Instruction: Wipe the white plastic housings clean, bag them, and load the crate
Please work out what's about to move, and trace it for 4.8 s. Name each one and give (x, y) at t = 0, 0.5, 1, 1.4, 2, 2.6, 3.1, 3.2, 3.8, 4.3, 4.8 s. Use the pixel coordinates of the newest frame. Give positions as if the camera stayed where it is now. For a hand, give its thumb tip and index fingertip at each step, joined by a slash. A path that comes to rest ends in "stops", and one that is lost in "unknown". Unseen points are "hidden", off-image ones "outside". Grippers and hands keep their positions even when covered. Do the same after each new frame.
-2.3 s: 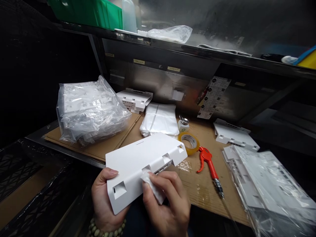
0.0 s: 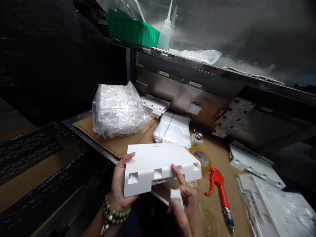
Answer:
white plastic housing: (160, 166) (161, 168) (165, 171) (170, 167) (168, 170) (165, 157) (164, 156) (164, 156) (152, 160) (153, 171) (154, 180)
small white wiping cloth: (176, 198) (218, 185) (215, 182) (244, 194) (207, 185) (176, 195) (154, 192) (168, 186) (213, 181) (218, 180) (218, 172)
left hand: (137, 154)/(149, 148) (114, 150)/(142, 148) (137, 151)/(149, 154) (157, 174)/(161, 167) (159, 175)/(166, 180) (155, 148)/(160, 146) (155, 147)/(162, 143) (152, 147)/(160, 141) (136, 144)/(144, 137) unknown
right hand: (181, 202)/(179, 202) (227, 185)/(214, 178) (220, 182)/(211, 175) (254, 193)/(241, 189) (214, 190)/(209, 182) (169, 198)/(171, 187) (158, 197)/(156, 184) (169, 191)/(168, 180) (213, 185)/(210, 176) (217, 183)/(213, 175) (222, 176)/(219, 167)

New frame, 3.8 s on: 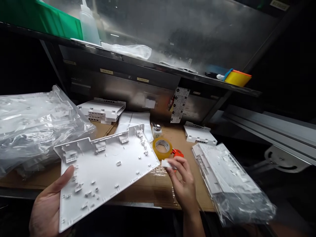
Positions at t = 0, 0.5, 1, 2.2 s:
white plastic housing: (106, 172) (113, 182) (119, 191) (136, 174)
small white wiping cloth: (166, 164) (171, 161) (168, 155) (146, 151)
right hand: (167, 167)/(165, 160) (170, 164)/(167, 159) (171, 157)/(169, 150) (154, 156)/(152, 146)

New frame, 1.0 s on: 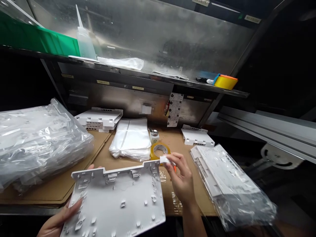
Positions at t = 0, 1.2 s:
white plastic housing: (118, 201) (132, 181)
small white wiping cloth: (165, 160) (140, 158)
left hand: (89, 205)/(85, 186) (140, 171)/(131, 152)
right hand: (168, 162)/(165, 156) (148, 162)/(145, 152)

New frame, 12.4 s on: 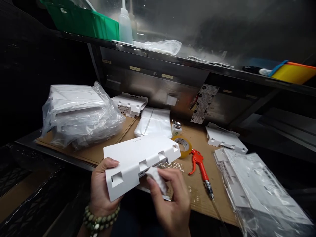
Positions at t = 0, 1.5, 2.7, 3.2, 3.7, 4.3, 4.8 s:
white plastic housing: (141, 161) (153, 172) (149, 157) (143, 141) (145, 143) (150, 155) (152, 160)
small white wiping cloth: (157, 178) (206, 168) (192, 140) (178, 123) (140, 159) (174, 142) (188, 139)
left hand: (120, 162)/(123, 145) (111, 163)/(128, 159) (143, 168)/(144, 160) (140, 154)/(142, 145) (139, 161)/(143, 151) (142, 170)/(150, 163) (144, 177)/(150, 170)
right hand: (155, 180)/(157, 173) (209, 167)/(201, 164) (190, 141)/(189, 137) (177, 122)/(179, 123) (148, 161)/(145, 155) (173, 150)/(170, 147) (189, 141)/(187, 140)

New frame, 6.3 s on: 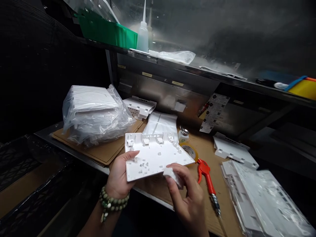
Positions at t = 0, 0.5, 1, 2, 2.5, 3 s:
white plastic housing: (156, 155) (148, 153) (146, 150) (131, 158) (139, 162) (152, 168)
small white wiping cloth: (172, 176) (144, 184) (145, 186) (190, 166) (197, 151) (171, 147)
left hand: (141, 151)/(147, 148) (144, 155)/(141, 139) (141, 161)/(131, 135) (109, 173)/(110, 154) unknown
right hand: (170, 181)/(169, 171) (151, 187)/(146, 179) (154, 187)/(149, 180) (196, 171)/(193, 164) (198, 155)/(194, 150) (177, 153)/(176, 145)

